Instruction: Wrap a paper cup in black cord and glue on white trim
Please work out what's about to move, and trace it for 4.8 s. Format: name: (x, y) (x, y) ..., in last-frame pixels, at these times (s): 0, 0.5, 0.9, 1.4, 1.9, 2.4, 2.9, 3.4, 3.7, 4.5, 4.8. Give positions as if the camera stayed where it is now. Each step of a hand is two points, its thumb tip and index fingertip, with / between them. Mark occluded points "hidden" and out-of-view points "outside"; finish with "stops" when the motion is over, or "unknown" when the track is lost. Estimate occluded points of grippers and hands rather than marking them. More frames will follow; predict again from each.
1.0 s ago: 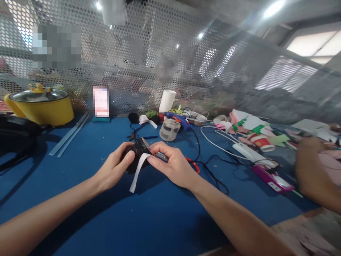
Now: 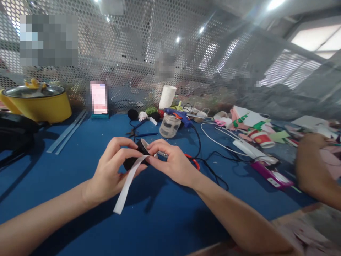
paper cup wrapped in black cord: (136, 154) (134, 165) (134, 168) (133, 173) (133, 175) (131, 167) (131, 168) (134, 172) (134, 171) (138, 166) (139, 167)
white trim strip: (129, 179) (123, 143) (125, 145) (130, 149) (135, 157) (139, 158) (137, 154) (136, 151) (136, 149) (144, 152) (143, 152)
left hand: (142, 164)/(142, 156) (136, 146)/(133, 151) (137, 146)/(133, 152) (137, 147)/(135, 152) (138, 148)/(138, 152) (130, 141)/(145, 164) (135, 143)/(142, 156) (142, 150)/(145, 153) (142, 154)/(144, 153) (142, 154)/(147, 161) (141, 156)/(148, 162)
right hand: (148, 158)/(149, 159) (146, 163)/(148, 164) (146, 165)/(150, 167) (144, 170)/(148, 173) (144, 172)/(147, 174) (160, 146)/(145, 154) (142, 161)/(147, 167) (142, 161)/(146, 167) (142, 160)/(148, 168) (151, 146)/(149, 160) (149, 148)/(151, 161)

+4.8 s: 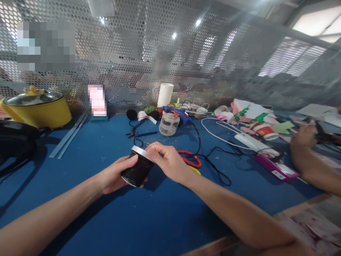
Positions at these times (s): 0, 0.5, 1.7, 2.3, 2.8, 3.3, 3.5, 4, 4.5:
paper cup wrapped in black cord: (138, 167) (139, 165) (138, 163) (134, 161) (136, 163) (130, 156) (137, 155) (132, 156) (134, 152)
white trim strip: (141, 151) (145, 150) (146, 149) (139, 144) (141, 146) (136, 141) (142, 152) (138, 150) (136, 155)
left hand: (140, 156)/(148, 162) (140, 155)/(149, 159) (133, 154)/(149, 163) (129, 150)/(147, 163) (135, 153)/(146, 163) (125, 147)/(143, 157) (144, 167)/(141, 146) (142, 160)/(139, 141) (138, 154)/(135, 159)
right hand: (147, 147)/(150, 161) (154, 139)/(149, 159) (157, 137)/(149, 157) (147, 150)/(149, 158) (147, 149)/(147, 157) (148, 151)/(141, 147) (151, 148)/(147, 146) (142, 162)/(146, 165) (144, 157)/(147, 162)

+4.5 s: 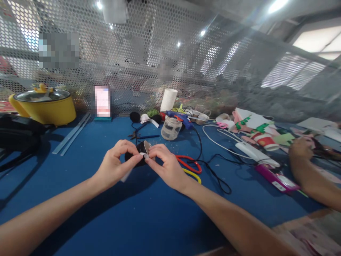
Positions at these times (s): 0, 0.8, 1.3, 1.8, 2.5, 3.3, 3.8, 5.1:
paper cup wrapped in black cord: (137, 153) (140, 149) (136, 154) (137, 152) (133, 151) (131, 151) (134, 153) (130, 152)
white trim strip: (140, 156) (143, 152) (133, 165) (147, 160) (142, 156) (140, 153) (142, 158) (140, 155)
blue hot glue gun: (180, 117) (180, 117) (180, 117) (180, 118) (185, 127) (181, 149) (182, 145) (180, 147)
left hand: (142, 155)/(138, 160) (139, 153)/(134, 159) (142, 157)/(142, 150) (142, 159)/(138, 143) (138, 154)/(134, 143) (135, 152)/(131, 144) (137, 156)/(134, 146) (134, 151)/(131, 145)
right hand: (146, 159)/(149, 164) (149, 156)/(151, 160) (149, 157)/(149, 160) (179, 115)/(185, 119) (179, 141)/(174, 139) (173, 159)/(190, 171) (173, 154)/(188, 169) (173, 157)/(191, 174)

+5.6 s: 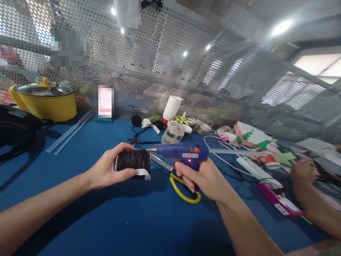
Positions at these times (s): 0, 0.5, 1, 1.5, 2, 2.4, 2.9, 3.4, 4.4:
white trim strip: (143, 172) (141, 167) (142, 174) (144, 178) (143, 180) stops
blue hot glue gun: (183, 154) (184, 157) (187, 153) (188, 155) (190, 153) (190, 153) (190, 157) (186, 152) (187, 152)
left hand: (136, 169)/(135, 153) (135, 163)/(132, 152) (135, 171)/(134, 149) (136, 174)/(137, 152) (135, 177)/(137, 153) stops
right hand: (176, 162)/(181, 177) (175, 167)/(184, 185) (179, 163)/(184, 177) (180, 165)/(187, 179) (182, 165)/(190, 178) (183, 163)/(190, 178) (184, 170)/(191, 178) (181, 163)/(185, 177) (181, 162)/(186, 177)

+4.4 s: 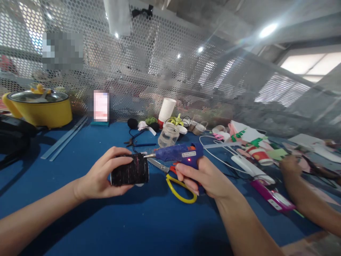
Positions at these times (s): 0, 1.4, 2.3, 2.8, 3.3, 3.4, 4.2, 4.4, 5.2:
paper cup wrapped in black cord: (130, 170) (126, 162) (123, 157) (126, 159) (126, 159) (126, 159) (134, 161) (134, 161) (130, 175)
white trim strip: (140, 185) (137, 174) (131, 157) (135, 163) (135, 164) (136, 164) (128, 181) (131, 185) (131, 165)
blue hot glue gun: (180, 154) (180, 160) (180, 158) (189, 122) (175, 126) (175, 127) stops
left hand: (130, 181)/(134, 162) (129, 171)/(127, 151) (124, 156)/(123, 149) (129, 160)/(125, 151) (129, 161)/(126, 152) (129, 161)/(126, 152) (125, 161)/(131, 154) (137, 176)/(132, 148) (131, 162)/(129, 166)
right hand: (175, 164)/(180, 178) (175, 170)/(182, 184) (175, 169)/(180, 182) (182, 124)/(185, 129) (173, 122)/(175, 129) (175, 122)/(177, 130) (145, 168)/(151, 171) (145, 170)/(152, 172) (141, 183)/(147, 187)

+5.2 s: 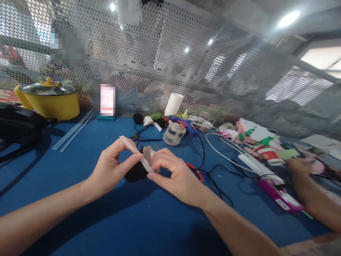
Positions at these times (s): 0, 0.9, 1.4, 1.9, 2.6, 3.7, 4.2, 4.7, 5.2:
paper cup wrapped in black cord: (139, 166) (136, 172) (135, 171) (138, 162) (142, 164) (143, 168) (155, 148) (162, 139) (148, 149)
white trim strip: (140, 156) (141, 161) (142, 164) (145, 159) (147, 158) (151, 160) (171, 143) (175, 136) (166, 147)
left hand: (140, 154)/(138, 157) (142, 152)/(136, 154) (141, 152)/(146, 154) (148, 171)/(143, 146) (149, 175)/(146, 143) (150, 182)/(146, 148) (139, 145)/(146, 161) (145, 176)/(135, 181) (135, 138)/(141, 139)
right hand: (149, 175)/(155, 178) (147, 183)/(156, 187) (147, 184)/(155, 187) (148, 173)/(154, 178) (149, 170)/(155, 176) (149, 168)/(155, 177) (168, 143)/(171, 154) (171, 138)/(174, 147) (159, 158)/(160, 163)

